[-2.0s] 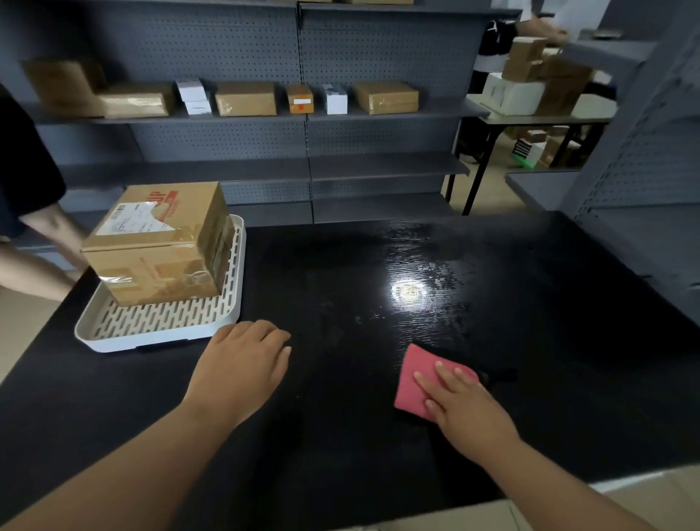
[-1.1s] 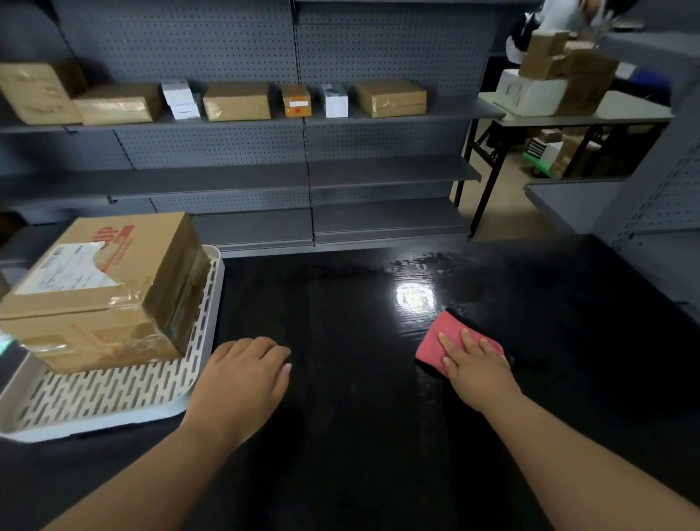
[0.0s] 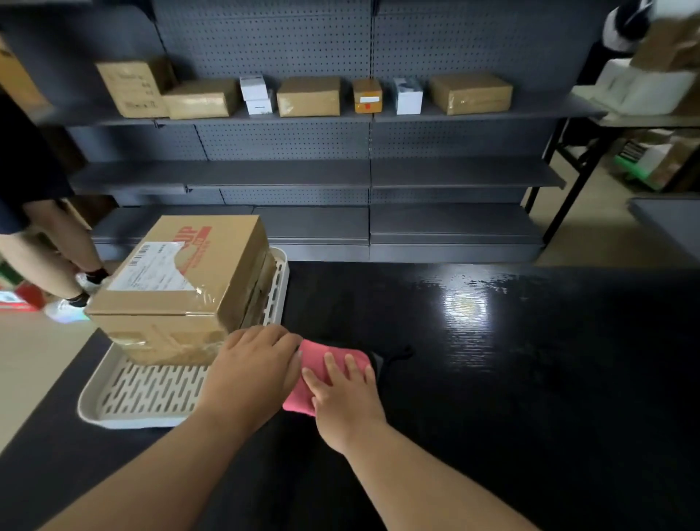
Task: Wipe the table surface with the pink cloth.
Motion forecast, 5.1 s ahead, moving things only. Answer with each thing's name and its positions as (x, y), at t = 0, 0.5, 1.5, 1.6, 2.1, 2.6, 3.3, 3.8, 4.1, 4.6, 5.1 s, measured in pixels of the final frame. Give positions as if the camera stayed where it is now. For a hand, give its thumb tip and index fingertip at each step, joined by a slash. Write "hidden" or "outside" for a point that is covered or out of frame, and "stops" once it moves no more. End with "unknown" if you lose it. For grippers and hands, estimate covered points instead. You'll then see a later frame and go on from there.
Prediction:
pink cloth: (326, 379) (401, 509) (416, 417) (420, 390) (310, 428) (517, 414) (563, 413) (417, 352) (590, 307) (354, 304) (391, 325)
left hand: (296, 355)/(290, 355) (294, 444)/(292, 430) (287, 429)/(285, 418) (284, 420)/(283, 411) (277, 390)/(274, 387) (342, 399)/(334, 391) (377, 381)/(375, 367) (381, 334)/(378, 323) (375, 311)/(368, 311) (323, 299)/(316, 303) (261, 350)/(262, 351)
right hand: (317, 399)/(304, 359) outside/(394, 526) (399, 418)/(407, 380) (400, 395)/(412, 361) (291, 445)/(285, 404) (513, 430)/(505, 388) (557, 432)/(549, 419) (405, 362)/(401, 329) (564, 302)/(576, 290) (344, 314)/(335, 289) (380, 338)/(377, 308)

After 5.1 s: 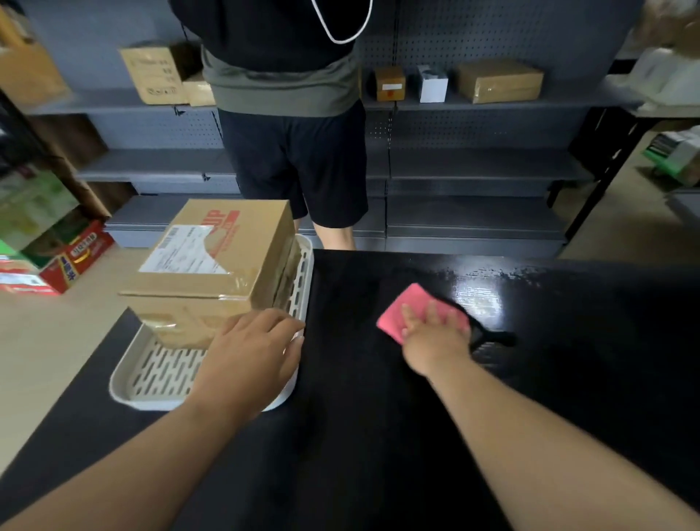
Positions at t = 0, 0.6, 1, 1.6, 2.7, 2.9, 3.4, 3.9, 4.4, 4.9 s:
pink cloth: (421, 317) (441, 471) outside (644, 383) (376, 323) (353, 461) (432, 382) (418, 502) outside (621, 336)
left hand: (296, 338)/(294, 340) (259, 504)/(263, 479) (357, 527)/(351, 494) (446, 390)/(433, 385) (341, 328)/(333, 330) (343, 328)/(334, 330) (282, 399)/(283, 387) (273, 485)/(280, 453) (400, 445)/(388, 424) (425, 369)/(409, 365)
right hand: (409, 330)/(405, 300) (426, 492)/(421, 443) outside (614, 380)/(616, 350) (375, 346)/(354, 313) (351, 494)/(324, 467) (416, 405)/(410, 359) (416, 522)/(399, 467) outside/(433, 510) (594, 351)/(594, 317)

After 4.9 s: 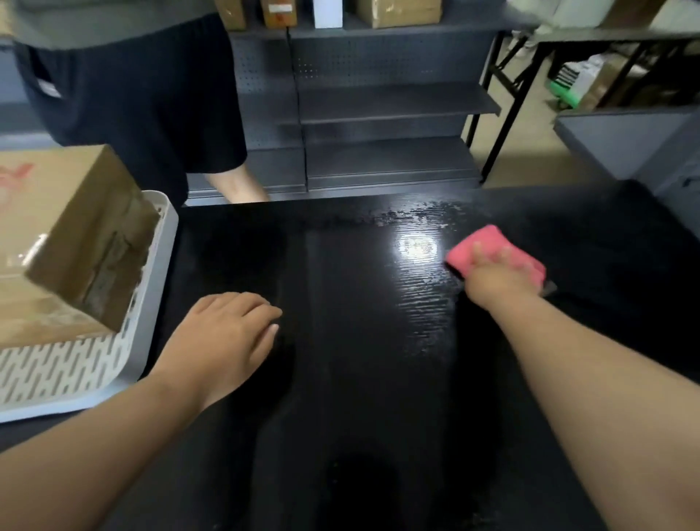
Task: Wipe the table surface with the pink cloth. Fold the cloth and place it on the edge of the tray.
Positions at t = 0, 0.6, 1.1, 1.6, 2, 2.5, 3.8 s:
pink cloth: (494, 259) (430, 220) (227, 381) outside outside outside outside
left hand: (275, 324)/(271, 322) (226, 281)/(228, 280) (131, 337)/(143, 332) outside/(111, 470) (114, 514)/(132, 443) (129, 488)/(130, 471) outside
right hand: (471, 277)/(474, 245) (412, 231)/(412, 209) (220, 409)/(192, 361) outside/(161, 478) (214, 496)/(247, 440) (211, 496)/(231, 458) outside/(84, 516)

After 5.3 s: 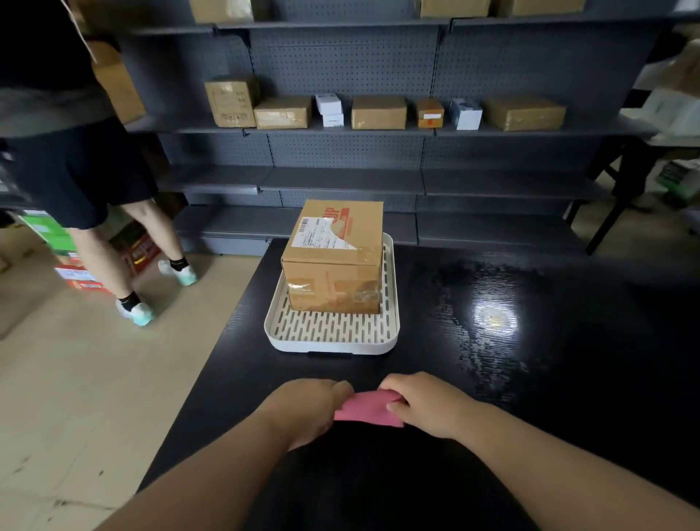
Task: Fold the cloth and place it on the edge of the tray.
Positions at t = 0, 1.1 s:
pink cloth: (369, 407) (334, 330)
left hand: (333, 405)/(352, 389) (312, 327)/(327, 317)
right hand: (385, 402)/(376, 394) (351, 325)/(344, 314)

